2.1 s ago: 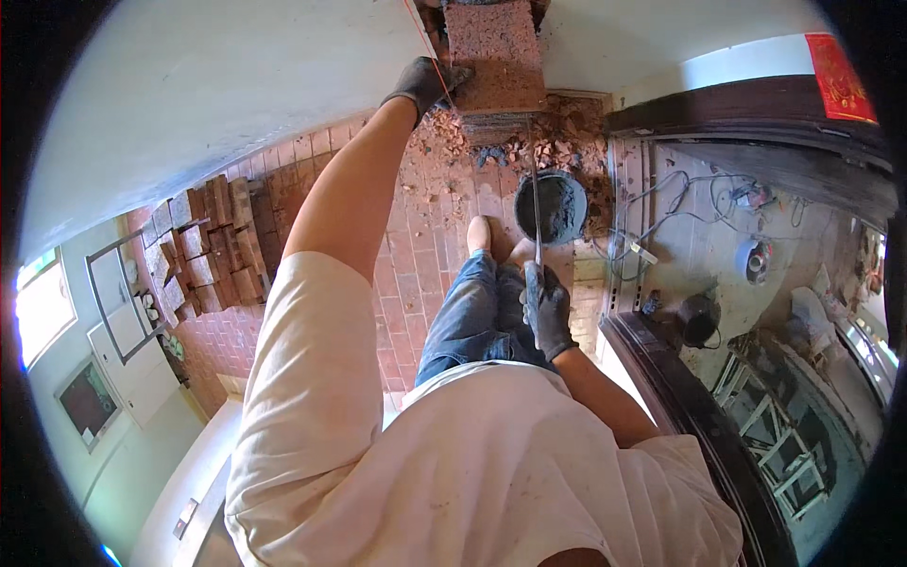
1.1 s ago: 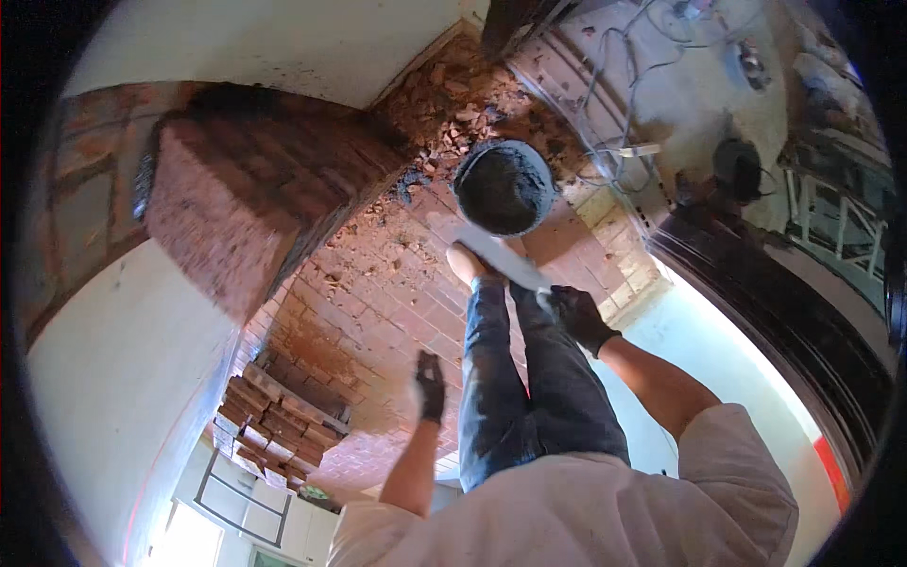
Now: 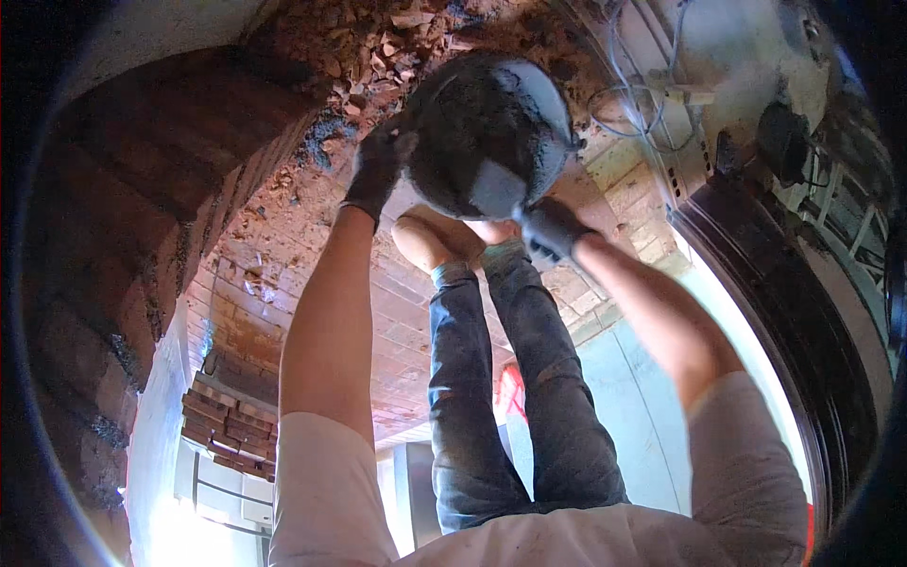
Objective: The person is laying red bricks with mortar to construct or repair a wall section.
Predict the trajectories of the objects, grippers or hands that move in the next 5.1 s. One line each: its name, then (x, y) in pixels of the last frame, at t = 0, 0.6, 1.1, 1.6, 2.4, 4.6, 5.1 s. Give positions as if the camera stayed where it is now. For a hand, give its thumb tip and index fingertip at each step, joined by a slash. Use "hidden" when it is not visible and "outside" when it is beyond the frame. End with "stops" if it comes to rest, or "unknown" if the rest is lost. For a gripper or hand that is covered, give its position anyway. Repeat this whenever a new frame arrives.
steel bricklaying trowel: (506, 198) (558, 144) (530, 170) (546, 195) (541, 204) hidden hidden
black mortar bucket: (486, 137) (503, 145) (508, 146) (514, 142) (482, 135) stops
left hand: (414, 137)/(412, 122) (442, 164)/(436, 139) (451, 158)/(442, 130) (442, 137)/(436, 124) (381, 344)/(365, 335) unknown
right hand: (515, 206)/(528, 237) (584, 150)/(587, 179) (537, 177)/(527, 202) (559, 206)/(571, 213) (555, 238)/(563, 243) unknown

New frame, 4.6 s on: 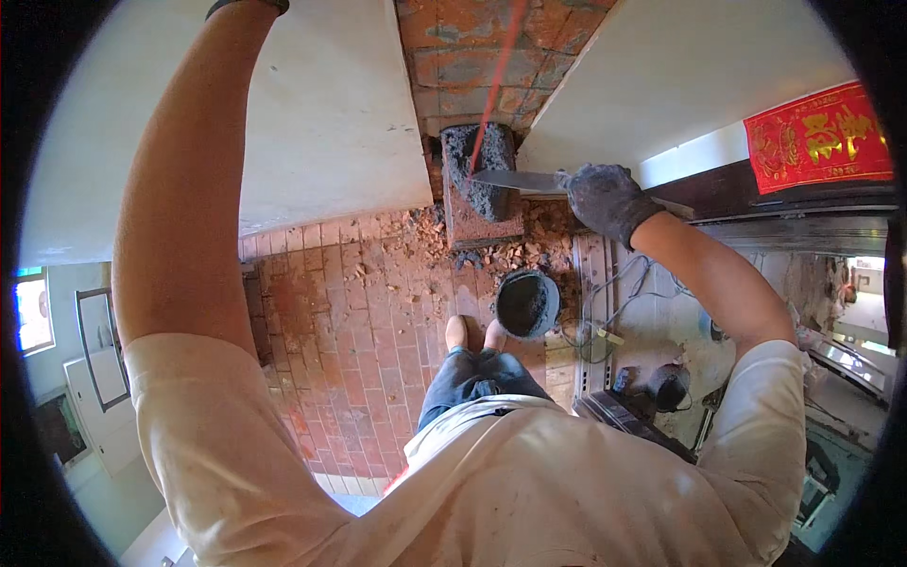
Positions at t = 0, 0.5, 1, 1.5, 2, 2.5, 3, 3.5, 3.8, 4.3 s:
steel bricklaying trowel: (539, 181) (543, 183) (531, 158) (539, 165) (524, 209) (559, 217) (542, 343) (530, 341) (523, 336) (515, 329)
right hand: (577, 191)/(572, 184) (587, 187)/(580, 180) (575, 169)/(576, 166) (570, 189)/(567, 185) (577, 228)/(569, 220) (596, 248)/(586, 241) (544, 347)/(542, 360) (532, 346)/(530, 353) (528, 344)/(528, 351) (511, 349)/(510, 347)

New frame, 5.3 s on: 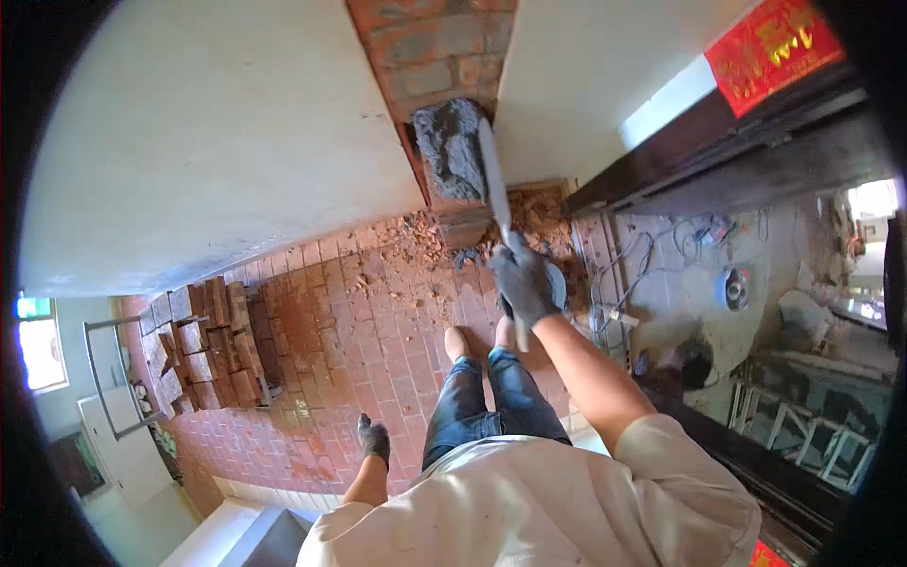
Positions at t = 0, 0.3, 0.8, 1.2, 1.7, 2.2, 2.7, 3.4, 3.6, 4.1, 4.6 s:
steel bricklaying trowel: (496, 191) (513, 175) (519, 164) (475, 110) (489, 148) (527, 169) (518, 180) (510, 240) (509, 223) (532, 251) (520, 200)
left hand: (370, 418)/(367, 413) (377, 446)/(372, 443) (401, 434)/(393, 432) (405, 443)/(397, 440) (387, 426)/(381, 423) (369, 420)/(360, 412) (367, 420)/(360, 415) (383, 438)/(374, 433) (376, 447)/(364, 437) (370, 441)/(360, 432) (362, 425)/(354, 417)
right hand: (506, 248)/(505, 250) (543, 225)/(539, 215) (566, 163)/(566, 169) (524, 105)/(535, 116) (537, 142)/(536, 143) (575, 168)/(573, 167) (578, 195)/(564, 188) (553, 250)/(562, 247) (545, 237)/(557, 240) (560, 272)/(558, 282) (515, 224)/(508, 239)

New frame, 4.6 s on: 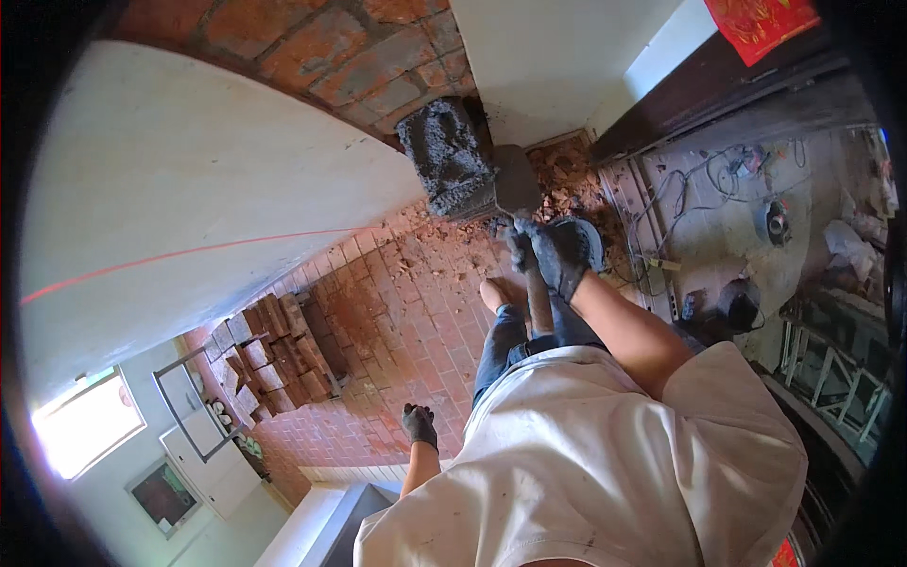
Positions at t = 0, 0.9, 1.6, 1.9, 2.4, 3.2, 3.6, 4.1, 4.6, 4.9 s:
steel bricklaying trowel: (519, 196) (483, 155) (484, 198) (481, 179) (434, 174) (447, 127) (471, 152) (506, 162) (607, 123) (494, 216)
left hand: (420, 407)/(412, 401) (442, 413)/(435, 410) (450, 411)/(442, 404) (455, 412)/(446, 406) (461, 416)/(452, 412) (466, 419)/(455, 413) (459, 416)/(448, 410) (450, 418)/(443, 410) (438, 426)/(439, 420) (385, 428)/(387, 427)
right hand: (518, 221)/(513, 238) (505, 194)/(506, 184) (520, 230)/(517, 215) (537, 194)/(529, 178) (464, 180)/(477, 187) (504, 137)/(500, 131) (529, 163)/(523, 156) (567, 188)/(553, 175) (612, 196)/(606, 171) (547, 293)/(547, 280)

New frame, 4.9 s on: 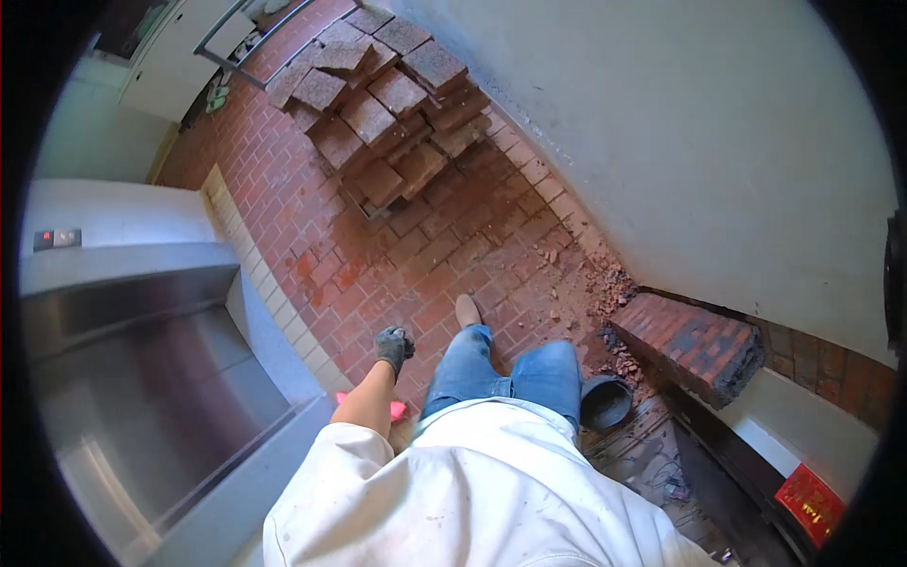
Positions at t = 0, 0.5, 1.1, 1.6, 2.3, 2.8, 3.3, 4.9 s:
steel bricklaying trowel: (692, 396) (569, 301) (470, 91) (476, 125) (533, 316) (475, 488) (561, 528) (595, 423)
flat red brick: (434, 65) (434, 65) (438, 73) (448, 94) (491, 281) (607, 467) (638, 482) (592, 391)
left hand: (403, 329)/(407, 331) (442, 151)/(424, 157) (435, 82)/(410, 88) (432, 105)/(436, 110) (492, 273)/(492, 260) (606, 432)/(601, 430) (650, 453)/(651, 449) (569, 388)/(575, 372)
right hand: (636, 442)/(641, 436) (571, 337)/(573, 338) (483, 111)/(486, 100) (479, 145)/(480, 139) (471, 313)/(479, 310) (451, 482)/(447, 478) (534, 528)/(532, 520) (590, 426)/(585, 432)

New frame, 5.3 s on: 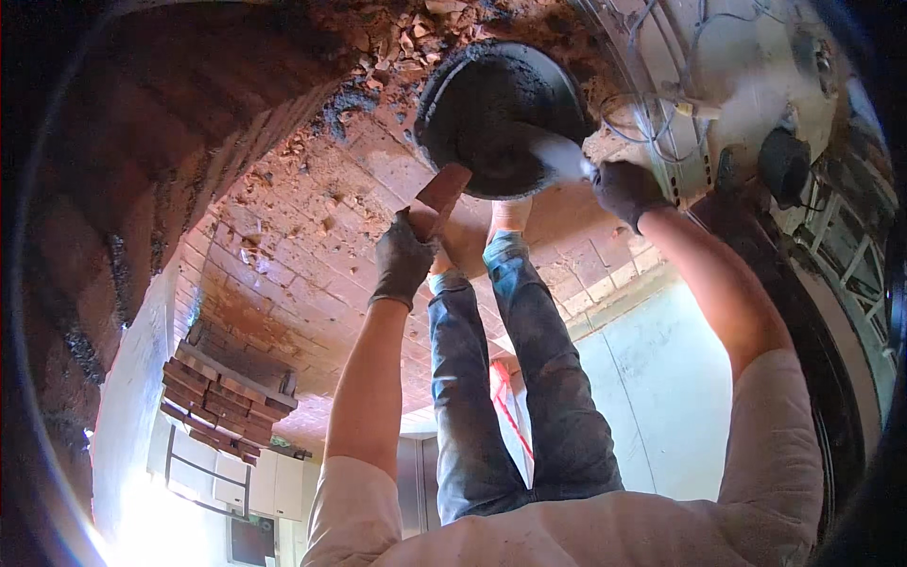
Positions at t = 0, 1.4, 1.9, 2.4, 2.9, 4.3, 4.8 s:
steel bricklaying trowel: (564, 157) (807, 448) hidden (868, 393) hidden hidden hidden
flat red brick: (438, 200) (724, 525) hidden hidden hidden hidden hidden
left hand: (440, 236)/(413, 218) outside/(736, 556) unknown
right hand: (589, 185)/(598, 194) (811, 452)/(840, 450) unknown

